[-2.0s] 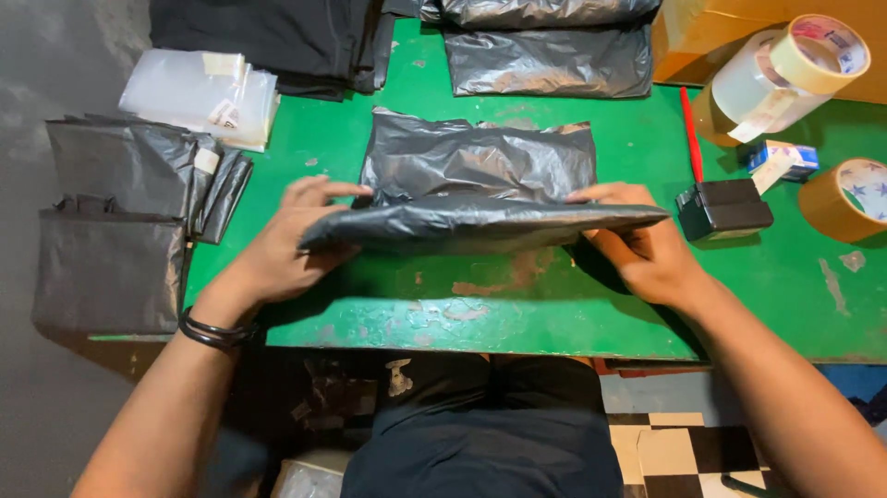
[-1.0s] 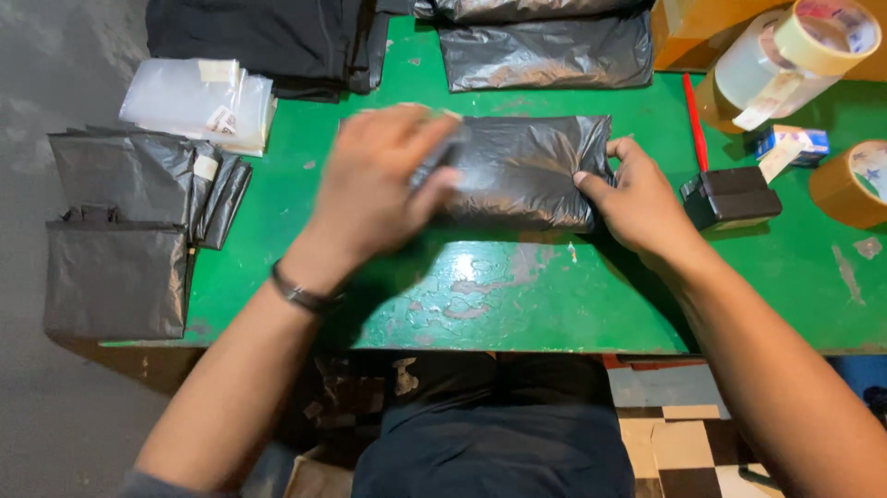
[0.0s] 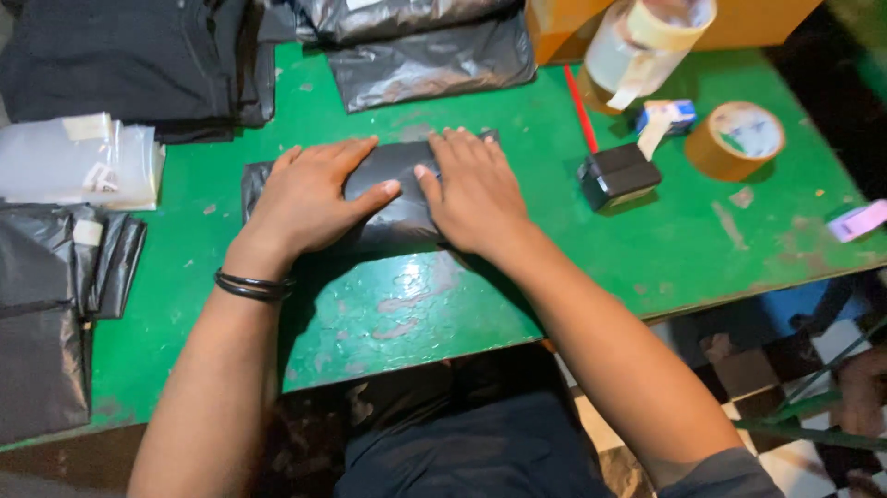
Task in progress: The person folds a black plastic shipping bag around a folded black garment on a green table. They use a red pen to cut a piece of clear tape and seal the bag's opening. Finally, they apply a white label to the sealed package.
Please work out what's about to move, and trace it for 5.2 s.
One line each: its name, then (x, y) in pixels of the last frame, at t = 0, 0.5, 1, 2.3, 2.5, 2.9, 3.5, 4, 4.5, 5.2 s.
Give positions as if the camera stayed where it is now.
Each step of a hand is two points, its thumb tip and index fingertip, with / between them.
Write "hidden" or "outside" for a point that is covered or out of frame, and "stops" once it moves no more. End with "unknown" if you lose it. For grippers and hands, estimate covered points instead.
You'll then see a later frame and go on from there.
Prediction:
black plastic-wrapped package: (377, 198) (374, 203) (368, 200) (378, 214) (387, 223) (386, 246) (387, 256) (345, 218) (337, 215) (325, 223)
left hand: (395, 191)/(377, 144) (392, 189)/(379, 143) (319, 203)/(300, 147) (409, 203)/(393, 152) (408, 217)/(406, 157) (421, 206)/(380, 155) (430, 225)/(414, 163) (435, 237)/(437, 168) (431, 226)/(429, 173) (415, 160)/(414, 155)
right hand: (419, 175)/(431, 139) (418, 177)/(428, 139) (424, 181)/(433, 137) (442, 202)/(437, 156) (447, 225)/(452, 176) (418, 307)/(456, 246) (386, 344)/(395, 279) (479, 207)/(474, 171) (466, 167)/(465, 161) (454, 179)/(446, 175)

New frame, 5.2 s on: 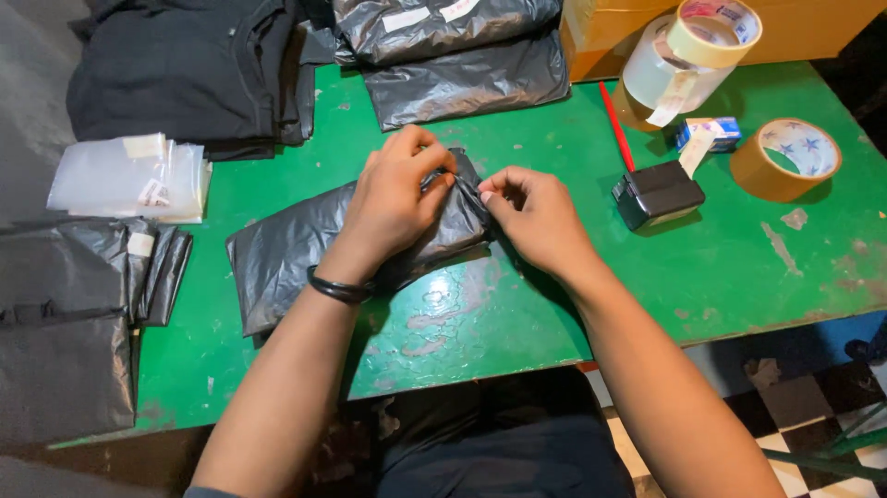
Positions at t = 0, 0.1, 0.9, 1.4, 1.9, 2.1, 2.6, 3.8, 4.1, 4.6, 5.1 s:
black plastic-wrapped package: (360, 242) (360, 240) (359, 246) (363, 240) (359, 241) (355, 245) (358, 244) (351, 239) (351, 234) (386, 199) (385, 204)
left hand: (451, 182)/(450, 177) (451, 181)/(452, 174) (446, 179)/(454, 155) (438, 188)/(448, 150) (445, 192)/(459, 166) (446, 193)/(460, 167) (449, 190)/(471, 175) (460, 236)/(458, 182) (447, 240)/(398, 193) (436, 312)/(404, 265) (407, 328)/(406, 324)
right hand: (488, 200)/(481, 196) (487, 199)/(481, 189) (486, 174)/(478, 167) (462, 180)/(452, 179) (478, 189)/(468, 170) (480, 236)/(475, 204) (468, 216)/(469, 212) (494, 267)/(472, 238) (507, 200)/(480, 149) (491, 273)/(480, 235) (469, 304)/(463, 299)

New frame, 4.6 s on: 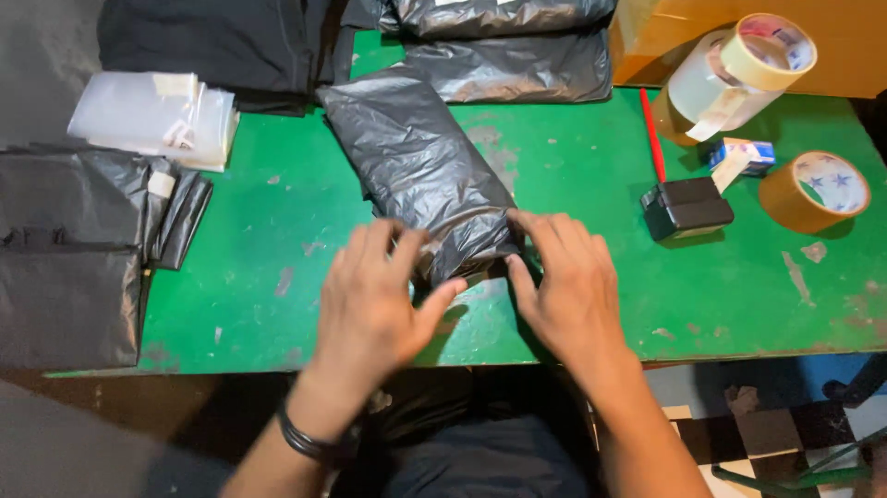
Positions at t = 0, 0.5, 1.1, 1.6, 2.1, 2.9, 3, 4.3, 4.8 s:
black plastic-wrapped package: (420, 173) (417, 178) (437, 178) (479, 201) (480, 212) (454, 207) (457, 202) (448, 203) (437, 195)
left hand: (455, 292)/(430, 241) (423, 305)/(423, 300) (390, 116)/(376, 82) (409, 241)/(380, 259) (424, 284)/(397, 264) (450, 303)/(449, 241) (450, 296)/(447, 234) (478, 163)/(474, 126) (457, 167)/(451, 122)
right hand: (513, 261)/(508, 221) (485, 289)/(481, 284) (430, 298)/(426, 273) (543, 236)/(543, 176) (546, 236)/(543, 187) (495, 288)/(490, 216) (491, 276)/(481, 224) (493, 294)/(485, 261) (515, 265)/(509, 223)

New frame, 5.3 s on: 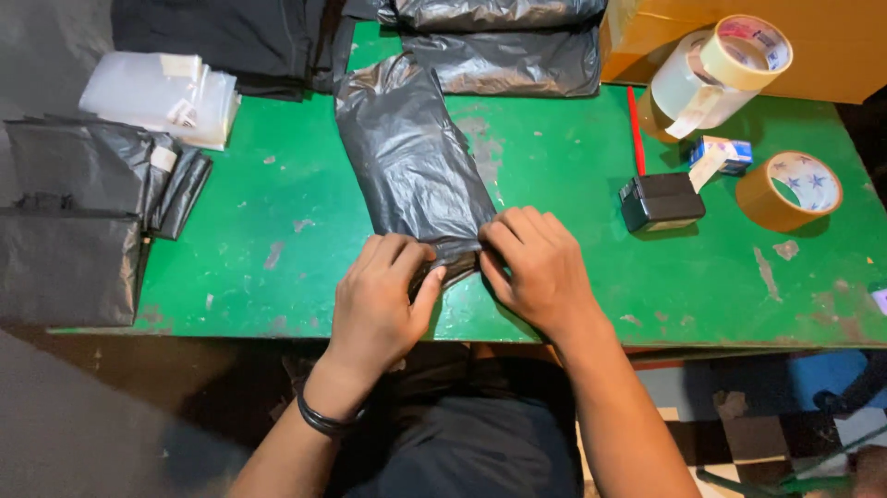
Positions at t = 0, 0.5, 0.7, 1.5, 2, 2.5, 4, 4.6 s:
left hand: (441, 271)/(434, 259) (444, 250)/(453, 229) (468, 204)/(481, 164) (437, 137)/(426, 102) (414, 138)/(408, 106) (422, 147)/(414, 114) (396, 136)/(379, 96) (411, 146)/(355, 79)
right hand: (480, 246)/(486, 241) (506, 254)/(495, 217) (512, 246)/(510, 240) (454, 162)/(465, 111) (439, 158)/(450, 108) (444, 151)/(446, 107) (470, 172)/(480, 168) (448, 190)/(460, 180)

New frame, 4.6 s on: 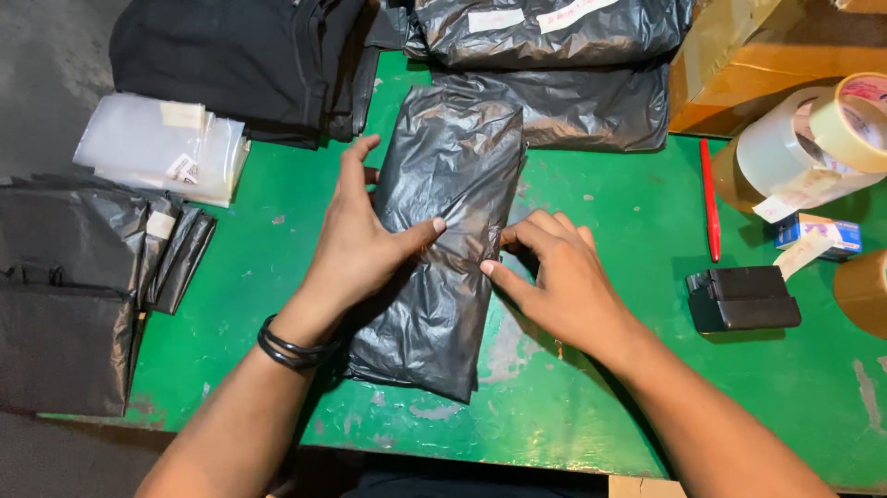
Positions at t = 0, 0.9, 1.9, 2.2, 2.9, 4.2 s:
black plastic-wrapped package: (438, 238) (495, 142) (493, 222) (490, 218) (480, 224) (426, 239)
left hand: (442, 223)/(380, 139) (404, 215)/(397, 137) (441, 209)/(433, 142) (480, 228)/(451, 153) (463, 259)/(472, 175) (450, 238)/(425, 156)
right hand: (484, 269)/(498, 253) (526, 200)/(500, 176) (511, 297)/(513, 190) (537, 234)/(540, 157) (523, 228)/(532, 176) (507, 270)/(495, 226)

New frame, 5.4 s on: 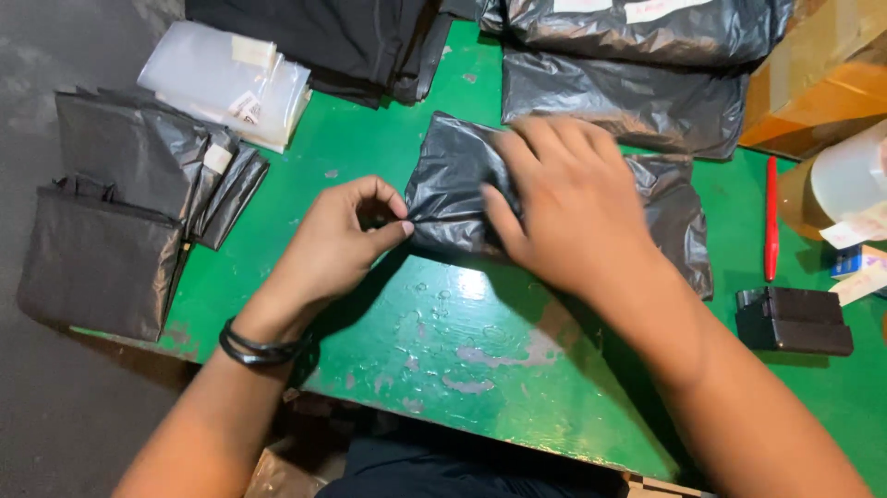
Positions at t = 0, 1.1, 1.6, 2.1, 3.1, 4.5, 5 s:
black plastic-wrapped package: (557, 210) (562, 212) (569, 210) (565, 211) (576, 210) (557, 210) (552, 225)
white label strip: (855, 227) (855, 227) (855, 227) (855, 227) (855, 227) (593, 192) (628, 180)
left hand: (411, 227)/(404, 217) (442, 138)/(434, 100) (538, 191)/(541, 134) (538, 205)/(545, 149) (573, 209)/(597, 148) (574, 185)/(586, 170) (549, 199)/(520, 155)
right hand: (484, 194)/(495, 140) (515, 133)/(519, 108) (604, 196)/(619, 141) (615, 202)/(615, 159) (671, 200)/(693, 156) (630, 188)/(636, 189) (648, 180)/(661, 169)

